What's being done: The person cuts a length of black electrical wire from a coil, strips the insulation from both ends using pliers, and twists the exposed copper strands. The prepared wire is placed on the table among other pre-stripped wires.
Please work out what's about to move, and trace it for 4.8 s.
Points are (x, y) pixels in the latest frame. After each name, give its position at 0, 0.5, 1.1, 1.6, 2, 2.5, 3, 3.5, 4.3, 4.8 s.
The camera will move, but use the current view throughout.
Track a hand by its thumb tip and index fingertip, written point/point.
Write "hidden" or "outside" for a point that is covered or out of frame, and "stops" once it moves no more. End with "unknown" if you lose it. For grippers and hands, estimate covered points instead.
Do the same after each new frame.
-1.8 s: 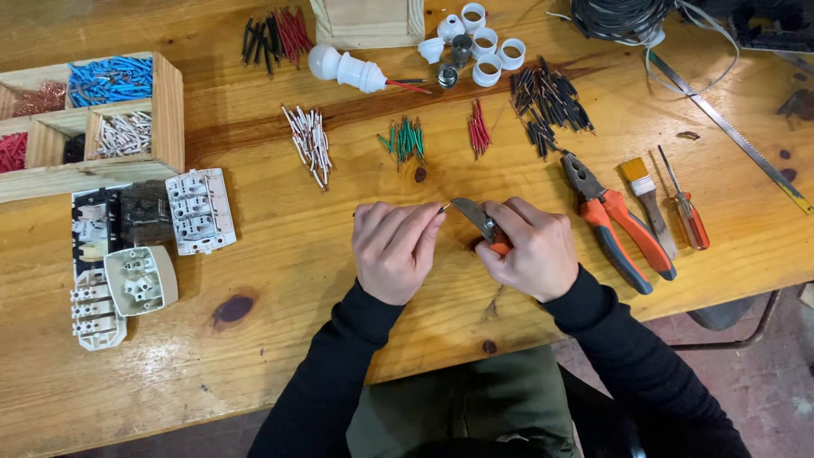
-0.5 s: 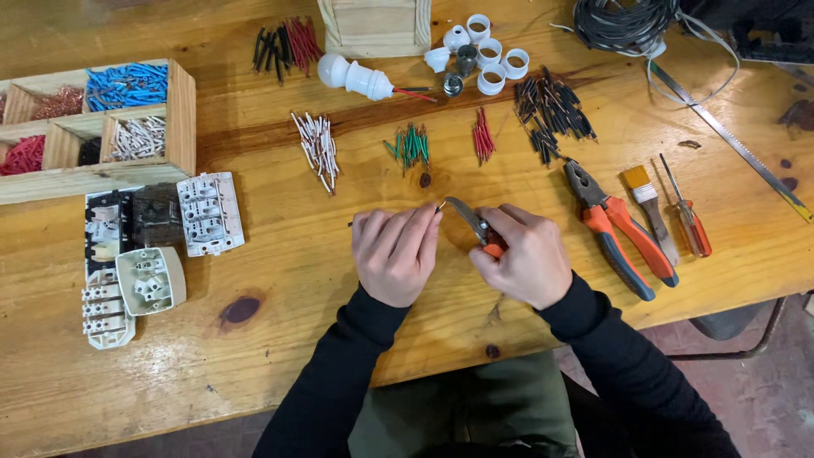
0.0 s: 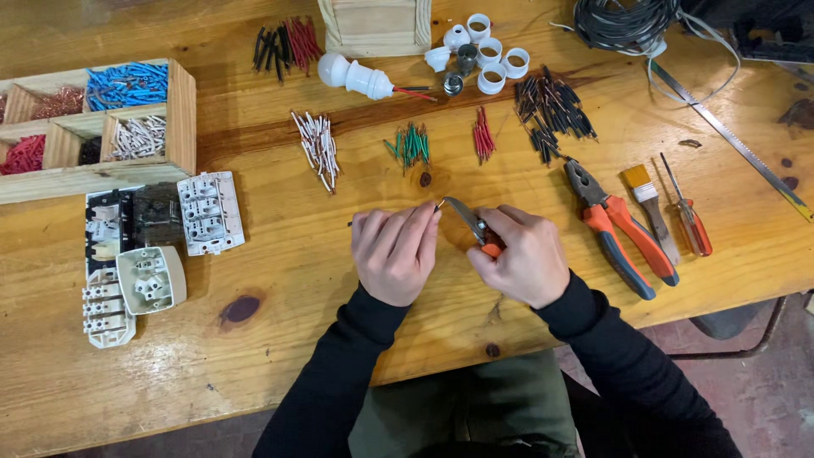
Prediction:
short black wire with stripped ends: (438, 207) (435, 208) (437, 209) (446, 211) (458, 217) (436, 204) (448, 212) (466, 221) (539, 262) (490, 250)
orange-handled pruning shears: (490, 243) (499, 238) (490, 243) (545, 188) (539, 168) (481, 216) stops
orange and gray combination pliers: (610, 221) (610, 221) (610, 221) (610, 221) (610, 221) (610, 221) (610, 221) (610, 221) (621, 233) (619, 238)
left hand: (437, 209)/(435, 203) (435, 211)/(434, 204) (437, 210)/(435, 205) (443, 213)/(452, 220) (454, 214)/(461, 220) (432, 204)/(445, 210) (445, 211)/(456, 226) (466, 225)/(465, 216) (541, 264)/(542, 259) (486, 246)/(495, 253)
right hand: (481, 245)/(475, 221) (486, 240)/(493, 238) (481, 244)/(475, 227) (538, 178)/(531, 168) (536, 152)/(529, 145) (470, 227)/(461, 199) (461, 212)/(459, 211) (488, 221)/(490, 201) (605, 257)/(636, 214) (619, 232)/(585, 198)

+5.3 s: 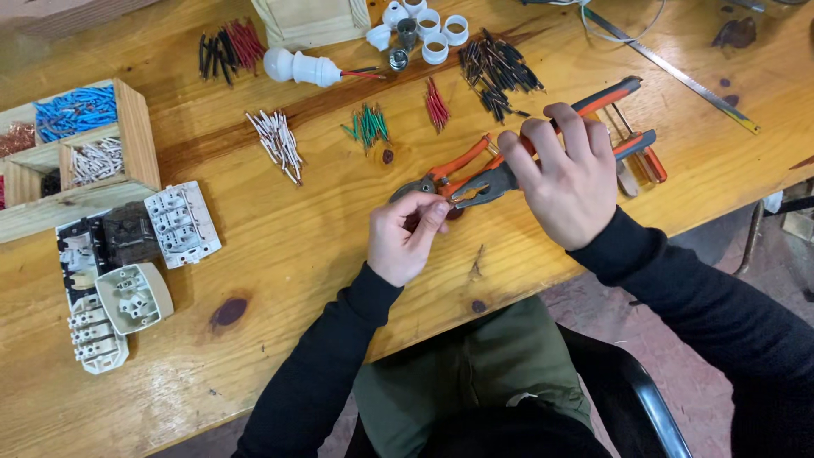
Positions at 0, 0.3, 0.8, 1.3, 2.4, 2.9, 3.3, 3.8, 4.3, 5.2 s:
orange and gray combination pliers: (547, 155) (551, 158) (554, 160) (555, 153) (551, 150) (545, 164) (549, 140) (546, 147) (545, 150) (539, 141)
left hand: (446, 201)/(450, 205) (448, 202)/(452, 206) (453, 211)/(450, 205) (448, 207)/(451, 207) (441, 209)/(455, 216) (444, 212)/(450, 201) (440, 208)/(457, 222) (440, 209)/(452, 234) (442, 205)/(452, 207) (429, 202)/(446, 207)
right hand: (525, 133)/(512, 141) (522, 138)/(516, 146) (530, 145)/(524, 152) (543, 136)/(516, 132) (536, 118)/(522, 136) (523, 149)/(516, 156) (541, 120)/(510, 118) (519, 115)/(515, 135) (522, 120)/(512, 134) (541, 135)/(497, 116)

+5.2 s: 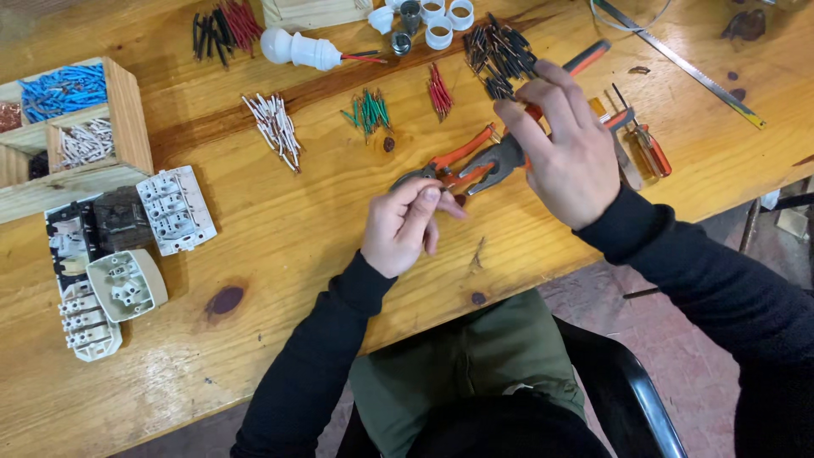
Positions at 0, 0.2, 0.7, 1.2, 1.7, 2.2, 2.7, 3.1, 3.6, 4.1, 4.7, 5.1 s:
short black wire with stripped ends: (443, 190) (445, 194) (450, 197) (440, 189) (446, 201) (437, 184) (442, 190) (439, 184) (432, 185) (437, 194) (413, 189) (416, 190)
orange and gray combination pliers: (547, 131) (549, 121) (554, 128) (544, 139) (546, 167) (550, 120) (546, 125) (539, 131) (531, 148) (533, 185) (514, 125) (514, 128)
left hand: (432, 192)/(449, 197) (439, 196)/(455, 216) (440, 195)/(455, 212) (436, 198)/(435, 189) (441, 203)/(443, 193) (428, 188)/(442, 187) (435, 190)/(451, 207) (430, 186)/(433, 180) (430, 185)/(429, 179) (425, 204)/(426, 195) (409, 187)/(417, 209) (411, 187)/(418, 207)
right hand: (549, 125)/(506, 104) (522, 91)/(506, 94) (532, 100)/(517, 118) (518, 109)/(508, 120) (542, 171)/(519, 167) (539, 86)/(517, 91) (535, 100)/(509, 114) (510, 103)/(503, 111) (512, 133)/(505, 141) (523, 186)/(506, 178) (512, 102)/(487, 111) (498, 106)/(478, 116)

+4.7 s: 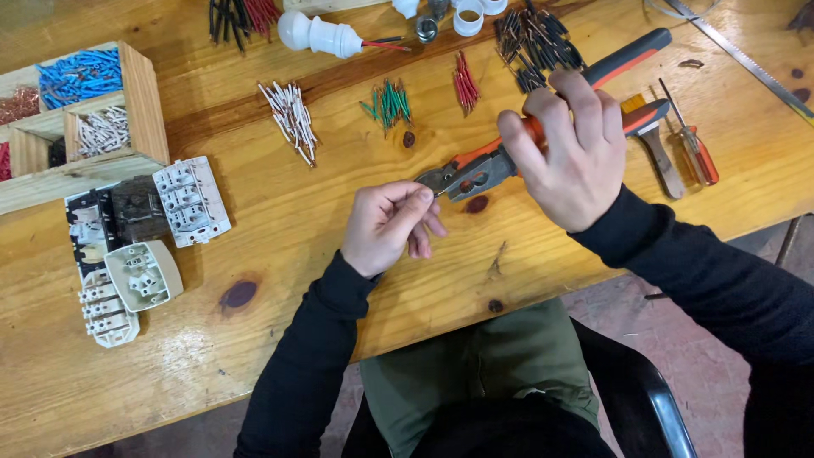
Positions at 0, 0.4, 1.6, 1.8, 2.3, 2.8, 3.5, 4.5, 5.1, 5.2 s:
short black wire with stripped ends: (434, 195) (436, 195) (433, 191) (413, 234) (413, 235) (407, 223) (411, 241) (416, 219) (422, 214) (422, 214)
orange and gray combination pliers: (549, 132) (549, 135) (547, 134) (551, 132) (550, 138) (550, 140) (553, 139) (575, 167) (589, 167) (587, 163)
left hand: (429, 193)/(436, 215) (431, 193)/(438, 212) (425, 190)/(434, 198) (430, 194)/(439, 214) (432, 196)/(441, 214) (433, 197)/(438, 196) (435, 200)/(444, 219) (442, 200)/(450, 198) (447, 196)/(458, 200) (446, 195)/(458, 199)
right hand: (549, 106)/(519, 116) (532, 110)/(509, 121) (525, 125)/(514, 113) (540, 106)/(520, 113) (529, 115)/(515, 123) (529, 122)/(516, 117) (550, 112)/(519, 128) (546, 173)/(562, 142) (555, 182)/(596, 150) (552, 182)/(593, 147)

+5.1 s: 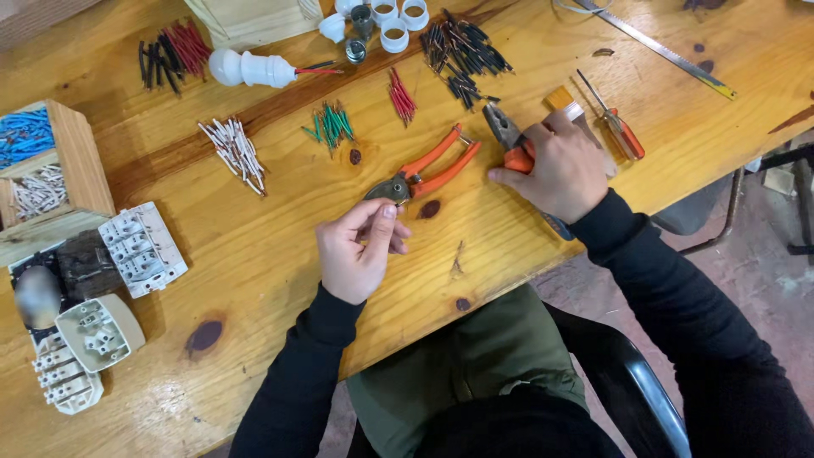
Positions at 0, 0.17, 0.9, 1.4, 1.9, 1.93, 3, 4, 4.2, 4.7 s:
short black wire with stripped ends: (369, 229) (369, 229) (393, 212) (393, 217) (375, 235) (374, 231) (403, 229) (390, 204) (398, 218) (392, 212)
orange-handled pruning shears: (421, 174) (421, 174) (421, 174) (421, 174) (416, 184) (417, 184) (558, 137) stops
left hand: (389, 208)/(402, 210) (389, 207)/(402, 209) (391, 212)/(403, 222) (384, 219)/(389, 210) (360, 196)/(374, 199) (361, 196)/(374, 199) (393, 209)/(385, 203) (400, 206)/(386, 191) (403, 208)/(392, 205) (392, 201)/(379, 191)
right hand: (496, 178)/(529, 143) (494, 179)/(526, 140) (396, 206)/(395, 209) (399, 211)/(400, 212) (431, 204)/(410, 170) (432, 202)/(409, 168) (551, 150)/(566, 125) (409, 221)/(412, 227) (413, 223)/(417, 239) (413, 232)/(407, 232)

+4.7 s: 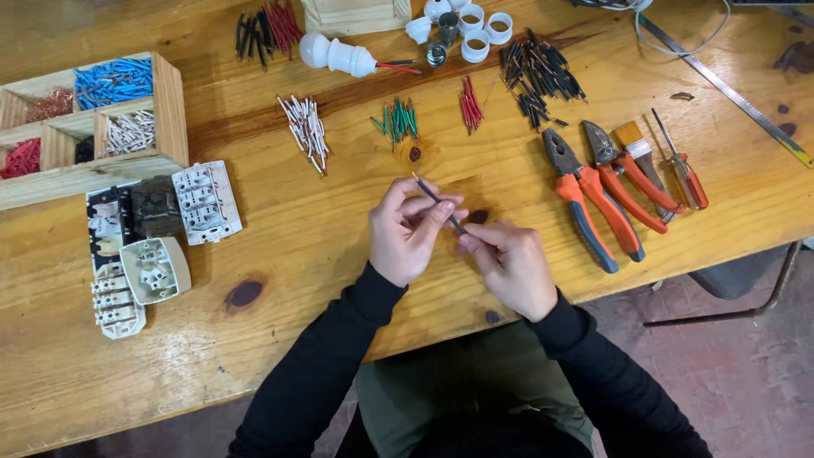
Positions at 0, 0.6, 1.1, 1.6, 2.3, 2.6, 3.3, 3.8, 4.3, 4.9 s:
short black wire with stripped ends: (448, 212) (440, 213) (439, 211) (446, 217) (442, 207) (446, 211) (474, 231) (464, 219) (450, 221) (446, 227)
left hand: (451, 202)/(440, 190) (444, 205)/(427, 191) (443, 202)/(427, 187) (455, 209)/(444, 193) (448, 202)/(441, 196) (448, 207)/(453, 185) (457, 205)/(472, 197) (445, 198)/(459, 177) (469, 211)/(474, 208) (465, 213)/(474, 211)
right hand: (463, 236)/(456, 235) (454, 250)/(437, 256) (457, 250)/(461, 258) (453, 256)/(453, 260) (467, 221)/(470, 226) (469, 226)/(471, 244) (492, 259)/(494, 278) (485, 243)/(483, 253) (569, 221)/(597, 204) (550, 219)/(543, 224)

